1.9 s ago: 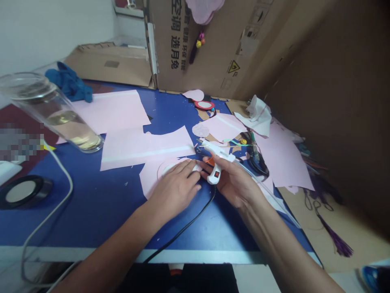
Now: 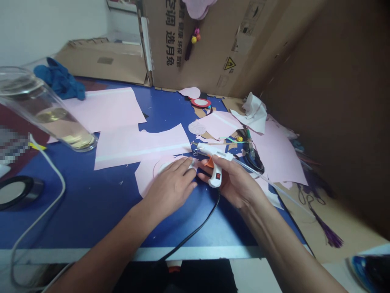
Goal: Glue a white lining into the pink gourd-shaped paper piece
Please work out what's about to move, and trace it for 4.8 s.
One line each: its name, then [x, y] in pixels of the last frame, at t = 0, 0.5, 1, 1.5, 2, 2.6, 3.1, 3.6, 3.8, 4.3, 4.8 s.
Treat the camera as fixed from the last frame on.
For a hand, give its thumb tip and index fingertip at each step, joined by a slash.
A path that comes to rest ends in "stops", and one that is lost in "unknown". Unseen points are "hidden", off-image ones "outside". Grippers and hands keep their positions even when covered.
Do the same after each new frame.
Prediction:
white hot glue gun: [215, 156] [211, 152] [211, 151] [213, 151] [213, 155] [217, 156] [209, 154] [208, 153] [211, 153] [228, 166] [242, 186]
pink gourd-shaped paper with white lining: [175, 166] [175, 166] [176, 165] [176, 166] [176, 166] [176, 167] [175, 166] [175, 166] [176, 166] [177, 168] [182, 170]
left hand: [195, 182]/[197, 174] [195, 182]/[197, 175] [195, 182]/[198, 174] [195, 182]/[197, 174] [195, 183]/[196, 174] [195, 182]/[196, 174] [195, 183]/[197, 174] [195, 182]/[198, 174] [195, 182]/[197, 174] [185, 175]/[196, 170] [182, 173]/[190, 166]
right hand: [211, 156]/[210, 155] [207, 152]/[207, 152] [204, 150]/[205, 151] [206, 150]/[205, 150] [208, 154]/[207, 154] [214, 155]/[213, 154] [203, 152]/[204, 153] [202, 151]/[203, 154] [205, 151]/[205, 152] [223, 166]/[220, 165] [235, 189]/[233, 184]

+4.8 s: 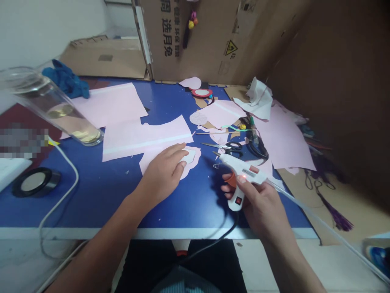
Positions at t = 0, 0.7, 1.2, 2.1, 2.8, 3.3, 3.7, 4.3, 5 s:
white hot glue gun: [241, 171] [241, 172] [238, 174] [235, 176] [235, 175] [214, 156] [207, 153] [206, 153] [212, 154]
left hand: [182, 161]/[190, 155] [187, 176]/[192, 165] [183, 174]/[189, 168] [186, 175]/[189, 165] [186, 169]/[189, 169] [177, 168]/[189, 166] [178, 170]/[190, 166] [185, 174]/[193, 168] [182, 169]/[188, 171]
right hand: [234, 173]/[233, 170] [234, 177]/[237, 171] [230, 180]/[233, 172] [226, 180]/[229, 170] [227, 178]/[227, 169] [215, 155]/[206, 158] [206, 153]/[200, 157] [206, 152]/[199, 156] [209, 155]/[205, 157]

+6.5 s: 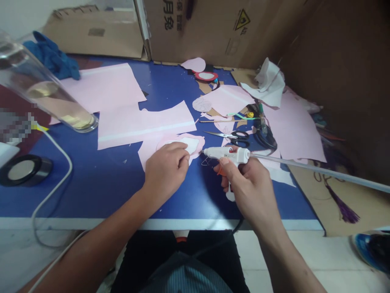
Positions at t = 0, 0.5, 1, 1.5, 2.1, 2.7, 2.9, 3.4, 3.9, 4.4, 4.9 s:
white hot glue gun: [229, 157] [228, 154] [226, 158] [226, 158] [224, 160] [226, 159] [228, 155] [239, 147] [218, 145] [215, 143] [215, 137]
right hand: [220, 154]/[219, 161] [221, 151]/[221, 169] [218, 156]/[216, 168] [218, 157]/[217, 155] [217, 160]/[215, 158] [218, 160]/[216, 169] [221, 154]/[221, 171] [242, 143]/[233, 146] [215, 138]/[209, 143] [214, 138]/[208, 143] [215, 133]/[209, 134]

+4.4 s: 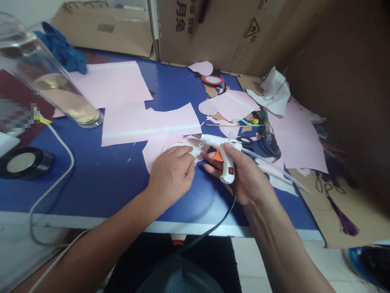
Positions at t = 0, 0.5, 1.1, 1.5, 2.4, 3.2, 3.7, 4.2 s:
white hot glue gun: [222, 147] [221, 141] [219, 150] [216, 151] [222, 141] [249, 154] stops
left hand: [191, 160]/[195, 164] [191, 161]/[195, 166] [190, 162]/[197, 161] [191, 163]/[200, 159] [191, 162]/[195, 165] [199, 167]/[203, 155] [210, 175]/[211, 152] [212, 174]/[211, 152]
right hand: [221, 142]/[214, 146] [222, 137]/[216, 137] [219, 144]/[212, 148] [216, 146]/[208, 151] [225, 137]/[216, 139] [254, 150]/[240, 150] stops

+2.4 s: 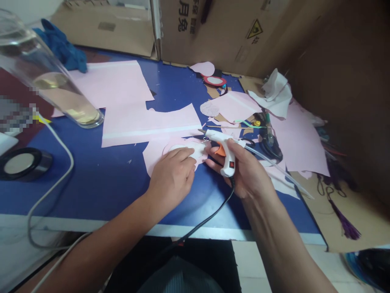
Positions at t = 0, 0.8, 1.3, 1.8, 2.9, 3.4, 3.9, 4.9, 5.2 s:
white hot glue gun: [224, 143] [251, 157] [253, 156] [254, 157] [264, 171] [268, 175] [268, 175] [273, 177] [274, 175]
pink gourd-shaped paper with white lining: [188, 150] [189, 150] [186, 151] [185, 151] [196, 166] [199, 167] [199, 167] [210, 156] [208, 155]
curved pink paper offcut: [152, 152] [152, 152] [152, 152] [152, 152] [165, 162] [169, 181] [130, 169] stops
left hand: [192, 164]/[197, 167] [200, 169]/[204, 157] [212, 177]/[212, 154] [213, 176]/[212, 154] [184, 182]/[187, 165] [164, 194]/[168, 171] [174, 187]/[179, 167] [177, 162]/[192, 151] [183, 154]/[194, 150]
right hand: [227, 140]/[218, 141] [256, 153]/[242, 152] [257, 153]/[243, 152] [258, 153]/[243, 154] [270, 170]/[254, 167] [278, 175]/[257, 174] [276, 176]/[257, 173] [284, 178]/[262, 173] [285, 178]/[263, 175]

